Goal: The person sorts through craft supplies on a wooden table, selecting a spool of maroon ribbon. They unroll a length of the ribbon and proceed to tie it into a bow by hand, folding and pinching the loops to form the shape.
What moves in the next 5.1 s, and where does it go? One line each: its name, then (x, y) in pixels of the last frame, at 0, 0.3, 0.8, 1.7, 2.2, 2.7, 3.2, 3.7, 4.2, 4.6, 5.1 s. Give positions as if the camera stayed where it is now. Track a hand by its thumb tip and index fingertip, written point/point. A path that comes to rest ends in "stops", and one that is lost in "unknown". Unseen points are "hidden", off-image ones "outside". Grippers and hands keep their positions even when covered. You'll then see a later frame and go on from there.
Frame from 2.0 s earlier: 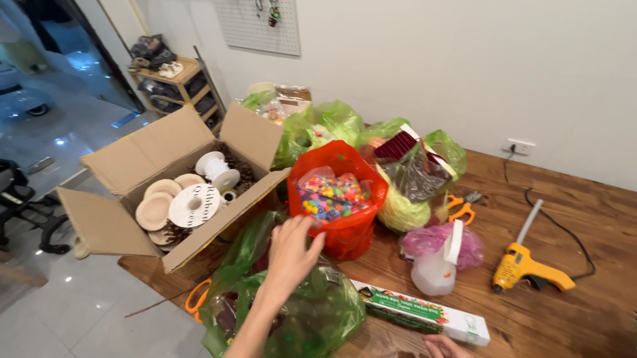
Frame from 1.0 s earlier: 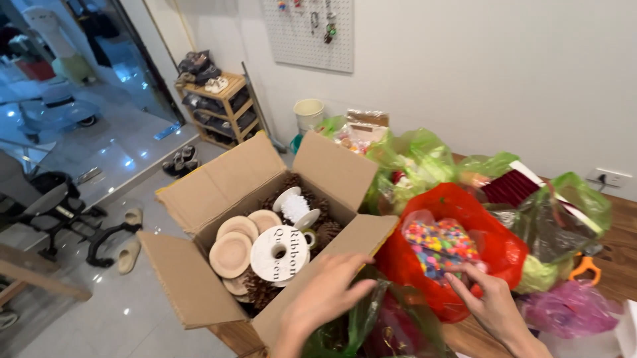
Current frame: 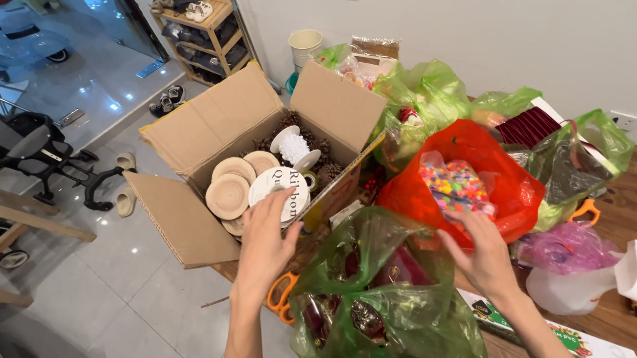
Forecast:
red bag of pom-poms: (462, 185) (462, 185) (462, 185) (462, 185) (462, 185) (462, 185) (462, 185) (464, 198) (446, 206) (453, 201) (453, 201)
dark green plastic bag of ornaments: (383, 288) (379, 298) (389, 298) (402, 307) (413, 308) (420, 308) (444, 289) (626, 210) stops
white card of thin maroon ribbon: (530, 126) (530, 126) (530, 126) (530, 126) (530, 126) (530, 126) (530, 126) (530, 126) (530, 126) (552, 138) (568, 143)
light green plastic bag of ribbons: (562, 164) (562, 164) (562, 164) (562, 164) (562, 164) (562, 164) (562, 164) (562, 164) (562, 164) (562, 165) (592, 167)
left hand: (300, 223)/(294, 190) (370, 254)/(379, 236) (382, 247)/(389, 231) (394, 253)/(415, 233) (400, 244)/(412, 226) (402, 242)/(415, 235) (478, 266)/(486, 249) (522, 161)/(515, 164) (477, 174)/(480, 183) (551, 128)/(544, 110) (560, 131)/(549, 113)
right hand: (439, 239)/(441, 217) (388, 342)/(390, 328) outside outside/(482, 347) (473, 349)/(488, 257) (474, 357)/(473, 270) (479, 319)/(481, 261) (543, 229)/(539, 208) (565, 118)/(584, 87) (589, 155)/(594, 148) (607, 181)/(612, 179)

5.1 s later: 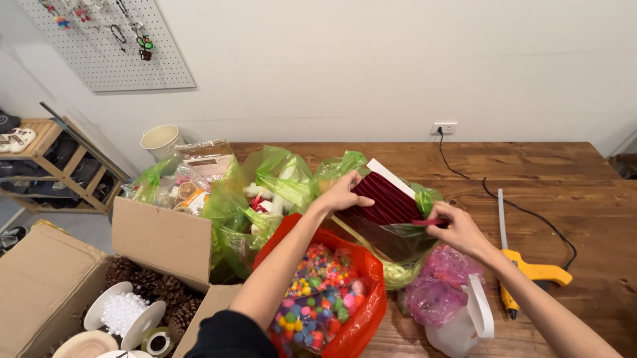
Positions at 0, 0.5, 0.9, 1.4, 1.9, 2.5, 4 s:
white card of thin maroon ribbon: (388, 201) (417, 180) outside hidden hidden hidden hidden
light green plastic bag of ribbons: (390, 237) (390, 237) (390, 237) (400, 223) (387, 223) stops
spool of wide maroon ribbon: hidden hidden hidden hidden hidden (389, 191) (404, 202)
left hand: (371, 201)/(358, 185) (380, 189)/(364, 157) outside (395, 191)/(408, 181) (373, 195)/(372, 194) (368, 208)/(363, 208) (338, 204)/(320, 203)
right hand: (426, 230)/(429, 226) (527, 225)/(501, 182) outside (452, 215)/(438, 199) (413, 205)/(409, 192) (414, 237)/(423, 201) (448, 209)/(448, 206)

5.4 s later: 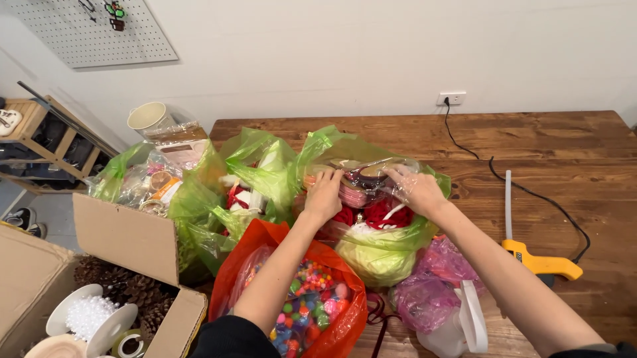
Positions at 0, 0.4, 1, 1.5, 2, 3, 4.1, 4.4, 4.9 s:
clear packet of ribbon spools: (366, 181) (369, 183) (356, 190) stops
spool of wide maroon ribbon: (383, 174) (388, 180) outside outside outside hidden outside outside outside
left hand: (336, 199)/(342, 175) (331, 198)/(338, 176) (488, 259)/(485, 228) outside outside unknown
right hand: (388, 187)/(384, 170) (404, 198)/(403, 183) outside outside outside unknown

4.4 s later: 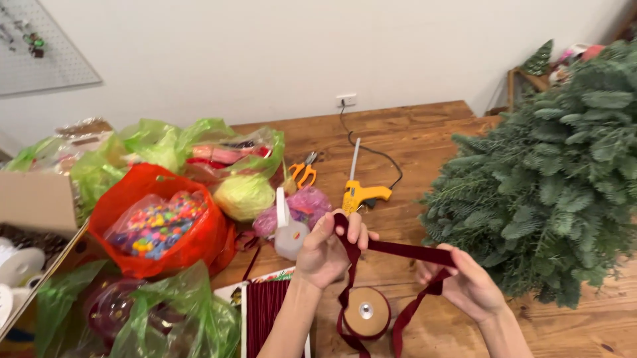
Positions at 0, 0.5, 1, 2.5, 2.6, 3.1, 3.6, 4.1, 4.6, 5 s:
spool of wide maroon ribbon: (365, 311) (357, 311) (351, 308) (359, 308) (359, 309) (357, 309) (356, 308) (357, 307) stops
left hand: (334, 216)/(341, 236) (329, 217)/(341, 223) (325, 248)/(341, 263) (330, 257)/(335, 272) (314, 252)/(322, 269) (356, 239)/(363, 238) (363, 249)/(370, 246) (361, 244)/(378, 241) (362, 242)/(375, 256) (363, 260)/(368, 281)
right hand: (453, 249)/(456, 272) (446, 215)/(442, 238) (407, 233)/(387, 235) (416, 230)/(406, 233) (418, 221)/(414, 234) (396, 216)/(387, 224) (372, 237)/(357, 228) (369, 251)/(371, 258) (372, 274)/(366, 272) (390, 249)/(364, 254)

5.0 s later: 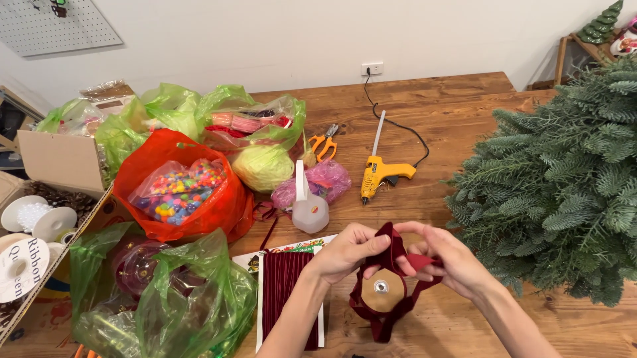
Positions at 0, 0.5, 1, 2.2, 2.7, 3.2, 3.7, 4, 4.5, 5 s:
left hand: (389, 242)/(392, 265) (415, 264)/(415, 280) (400, 246)/(413, 251) (387, 236)/(391, 259) (389, 243)/(397, 264) (398, 256)/(405, 276) (329, 181)/(346, 185) (373, 192)/(392, 207) (389, 221)/(405, 242) (412, 231)/(398, 265)
right hand: (418, 232)/(388, 235) (395, 237)/(406, 248) (407, 249)/(399, 251) (407, 262)/(393, 286) (408, 292)/(414, 302) (405, 261)/(405, 263) (414, 257)/(434, 266) (401, 255)/(409, 290) (402, 278)/(410, 294) (404, 234)/(405, 231)

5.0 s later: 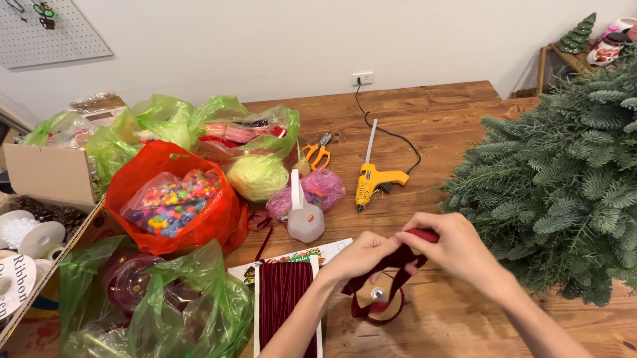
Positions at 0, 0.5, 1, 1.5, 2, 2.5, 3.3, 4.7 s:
left hand: (409, 238)/(397, 272) (384, 219)/(397, 241) (400, 243)/(402, 267) (393, 233)/(382, 256) (398, 234)/(393, 248) (396, 230)/(399, 231) (372, 225)/(372, 232) (401, 231)/(396, 234)
right hand: (401, 241)/(402, 238) (402, 286)/(413, 291) (413, 255)/(409, 249) (418, 248)/(416, 253) (407, 239)/(410, 240) (408, 238)/(412, 237) (426, 235)/(429, 239) (390, 243)/(396, 226)

